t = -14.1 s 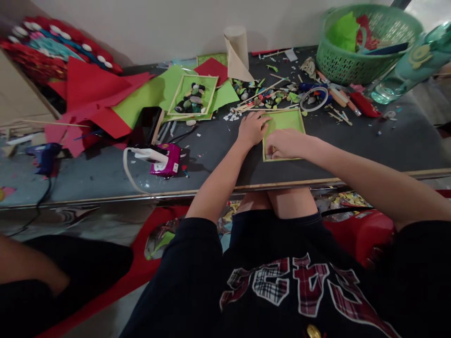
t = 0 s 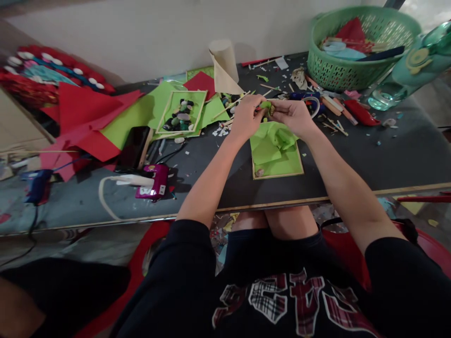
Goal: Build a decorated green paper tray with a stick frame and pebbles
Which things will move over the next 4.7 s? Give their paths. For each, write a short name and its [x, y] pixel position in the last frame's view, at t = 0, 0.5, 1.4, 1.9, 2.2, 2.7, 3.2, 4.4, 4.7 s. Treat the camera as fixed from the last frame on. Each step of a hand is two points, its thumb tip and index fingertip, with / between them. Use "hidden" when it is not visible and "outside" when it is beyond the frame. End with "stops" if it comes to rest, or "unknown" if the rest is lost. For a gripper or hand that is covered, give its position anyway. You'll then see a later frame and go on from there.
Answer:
large crumpled green paper sheet: [276, 140] [276, 140] [276, 140] [263, 119] [273, 112] [261, 108] [267, 107] [297, 111] [284, 123]
right hand: [264, 117]/[262, 108] [261, 106]/[263, 101] [269, 110]/[267, 104] [275, 115]/[278, 117] [276, 93]/[283, 106] [261, 117]/[273, 99] [264, 115]/[274, 101] [283, 94]/[275, 104] [272, 119]/[278, 105]

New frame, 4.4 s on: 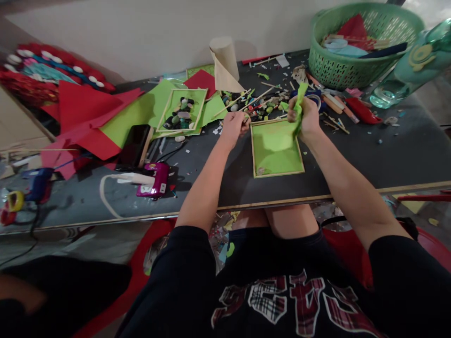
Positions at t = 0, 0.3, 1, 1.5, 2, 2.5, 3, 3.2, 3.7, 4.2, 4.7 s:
large crumpled green paper sheet: [299, 108] [287, 120] [283, 137] [281, 122] [279, 116] [280, 127] [303, 140] [305, 139] [312, 135] [304, 112] [212, 154]
left hand: [252, 110]/[248, 123] [252, 118]/[244, 122] [277, 141]/[272, 133] [270, 125]/[265, 128] [268, 115]/[262, 110] [273, 122]/[271, 130] [255, 99]/[258, 110] [276, 102]/[273, 100] [280, 100]/[280, 85] [313, 121]/[316, 95] [231, 118]/[214, 149]
right hand: [284, 92]/[276, 102] [273, 117]/[279, 103] [274, 146]/[282, 138] [278, 135]/[290, 127] [276, 124]/[271, 112] [280, 129]/[279, 128] [292, 136]/[294, 127] [294, 130]/[295, 113] [334, 83]/[312, 117] [303, 93]/[282, 106] [232, 221]/[220, 217]

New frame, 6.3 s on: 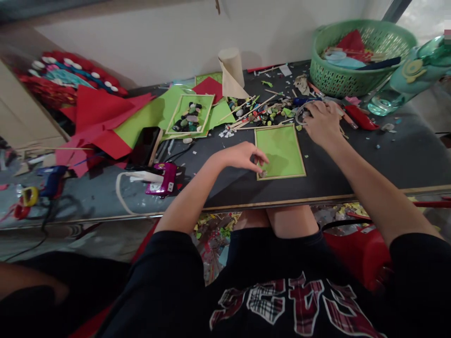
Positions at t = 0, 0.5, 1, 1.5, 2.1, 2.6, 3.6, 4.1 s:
thin white tape roll: [309, 115] [292, 106] [286, 107] [288, 106] [287, 108] [288, 109] [281, 115] [276, 128]
small dark grey pebble: hidden hidden [252, 123] [259, 133] [268, 145] [268, 145] [271, 146] [270, 131]
left hand: [261, 168]/[267, 164] [260, 126]/[262, 123] [268, 128]/[259, 122] [274, 144]/[266, 136] [276, 154]/[275, 147] [274, 157]/[278, 144] [271, 150]/[270, 148] [274, 137]/[267, 132]
right hand: [303, 118]/[301, 125] [285, 117]/[284, 116] [279, 120]/[279, 123] [279, 119]/[280, 120] [277, 121]/[279, 122] [276, 121]/[278, 121] [271, 127]/[277, 129] [268, 139]/[263, 127]

